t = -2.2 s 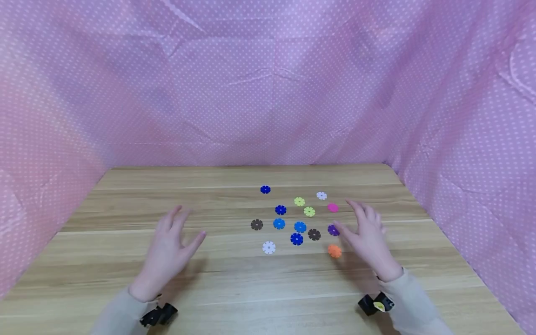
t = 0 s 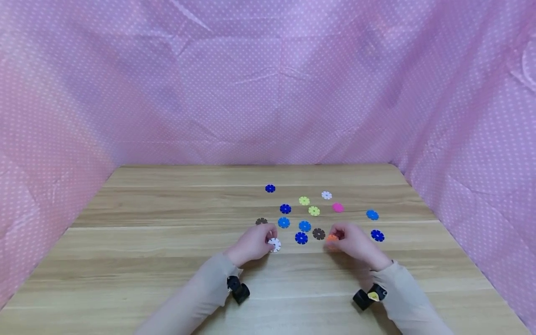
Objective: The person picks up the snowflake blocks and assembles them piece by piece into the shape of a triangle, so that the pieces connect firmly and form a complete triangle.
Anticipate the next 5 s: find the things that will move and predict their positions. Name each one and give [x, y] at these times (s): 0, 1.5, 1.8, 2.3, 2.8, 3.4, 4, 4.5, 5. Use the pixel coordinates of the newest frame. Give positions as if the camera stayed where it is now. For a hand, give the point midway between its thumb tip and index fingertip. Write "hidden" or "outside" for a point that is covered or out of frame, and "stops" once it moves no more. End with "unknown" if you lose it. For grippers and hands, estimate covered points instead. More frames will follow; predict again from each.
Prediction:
white snowflake block: [275, 245] [277, 225] [277, 225] [279, 228] [276, 231] [274, 229] [267, 231] [260, 230] [256, 229]
orange snowflake block: [332, 239] [290, 224] [289, 223] [289, 226] [287, 229] [285, 228] [278, 232] [272, 231] [267, 229]
left hand: [274, 246] [277, 227] [276, 228] [279, 230] [278, 234] [277, 231] [277, 232] [269, 230] [264, 229]
right hand: [327, 245] [286, 221] [285, 223] [284, 225] [281, 230] [281, 225] [281, 227] [296, 225] [295, 239]

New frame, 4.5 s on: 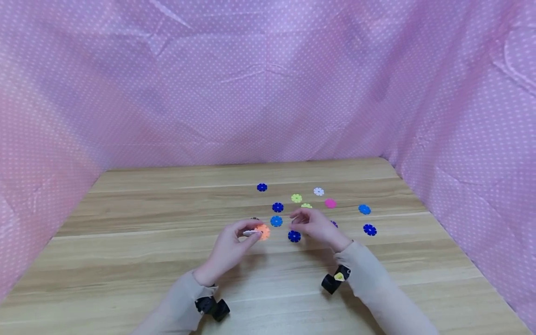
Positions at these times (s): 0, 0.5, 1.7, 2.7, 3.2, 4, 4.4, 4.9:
dark blue snowflake block: [294, 236] [294, 235] [281, 228] [272, 229] [275, 226] [274, 229] [272, 232] [273, 234]
right hand: [288, 225] [288, 238] [276, 233] [269, 231] [273, 228] [273, 231] [269, 234] [272, 235]

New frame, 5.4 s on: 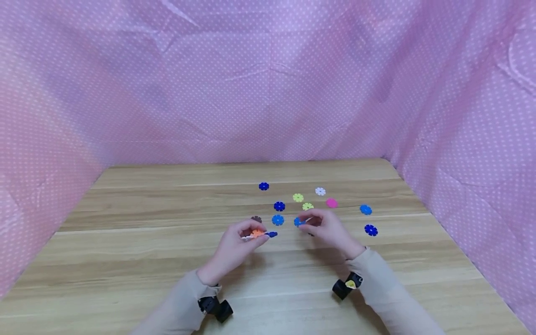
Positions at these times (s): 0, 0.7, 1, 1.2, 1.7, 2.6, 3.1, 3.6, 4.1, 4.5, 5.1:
brown snowflake block: [312, 233] [312, 230] [312, 229] [312, 229] [313, 230] [290, 233] [281, 231] [279, 232] [279, 233] [280, 234] [281, 238]
right hand: [298, 225] [309, 227] [308, 231] [307, 232] [307, 236] [290, 235] [280, 228] [277, 230] [279, 231] [280, 233] [280, 237]

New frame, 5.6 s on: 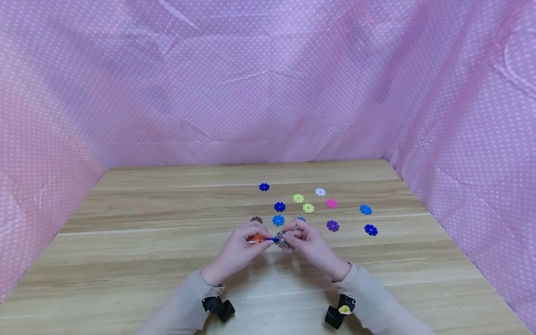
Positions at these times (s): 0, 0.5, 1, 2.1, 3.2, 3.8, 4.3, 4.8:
orange snowflake block: [259, 239] [252, 236] [242, 233] [238, 229] [242, 231] [246, 233] stops
dark blue snowflake block: [273, 239] [266, 236] [257, 233] [252, 229] [257, 231] [260, 233] stops
brown snowflake block: [281, 240] [275, 237] [266, 233] [261, 228] [266, 231] [270, 233] stops
purple snowflake block: [332, 226] [332, 226] [332, 226] [332, 223] [297, 230] [284, 230] stops
left hand: [272, 244] [264, 242] [254, 237] [249, 233] [254, 235] [258, 237] stops
right hand: [281, 236] [300, 227] [321, 215] [327, 228] [298, 234] [283, 233] stops

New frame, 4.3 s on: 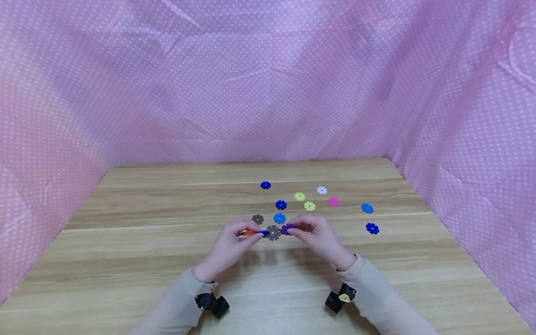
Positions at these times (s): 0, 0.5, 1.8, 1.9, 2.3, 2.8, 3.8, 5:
orange snowflake block: [250, 233] [251, 233] [252, 234] [252, 234] [253, 237] [257, 240] [261, 200] [257, 202]
dark blue snowflake block: [264, 233] [266, 233] [267, 235] [267, 235] [266, 238] [266, 238] [266, 209] [259, 212]
brown snowflake block: [273, 233] [275, 233] [276, 233] [276, 233] [276, 237] [277, 240] [271, 219] [261, 224]
purple snowflake block: [286, 229] [287, 229] [286, 230] [286, 230] [286, 236] [286, 241] [276, 227] [263, 234]
left hand: [261, 238] [263, 237] [266, 234] [267, 234] [266, 236] [262, 226] [262, 217] [256, 220]
right hand: [285, 231] [284, 232] [283, 233] [283, 233] [284, 238] [284, 240] [275, 229] [295, 214]

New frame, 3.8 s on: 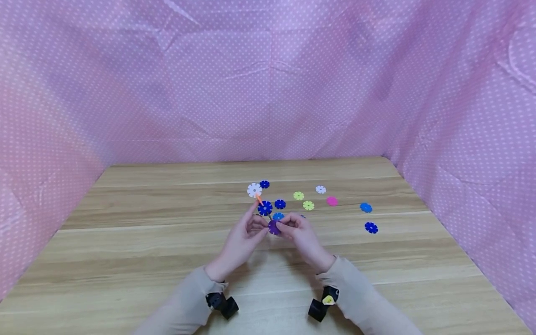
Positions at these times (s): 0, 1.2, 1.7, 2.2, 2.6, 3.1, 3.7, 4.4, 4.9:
dark blue snowflake block: [265, 208] [258, 211] [255, 213] [254, 212] [256, 212] [258, 213] [258, 212] [260, 214] [263, 216]
brown snowflake block: [270, 219] [260, 223] [258, 224] [257, 223] [258, 223] [261, 224] [262, 223] [263, 225] [265, 228]
purple snowflake block: [275, 227] [262, 234] [259, 234] [260, 232] [261, 233] [263, 234] [264, 234] [265, 235] [267, 238]
light blue snowflake block: [299, 219] [299, 219] [299, 218] [300, 218] [294, 216] [280, 226] [277, 230] [277, 233] [277, 236]
right hand: [274, 228] [294, 214] [294, 221] [293, 226] [288, 223] [279, 228] [275, 231] [275, 236] [275, 238]

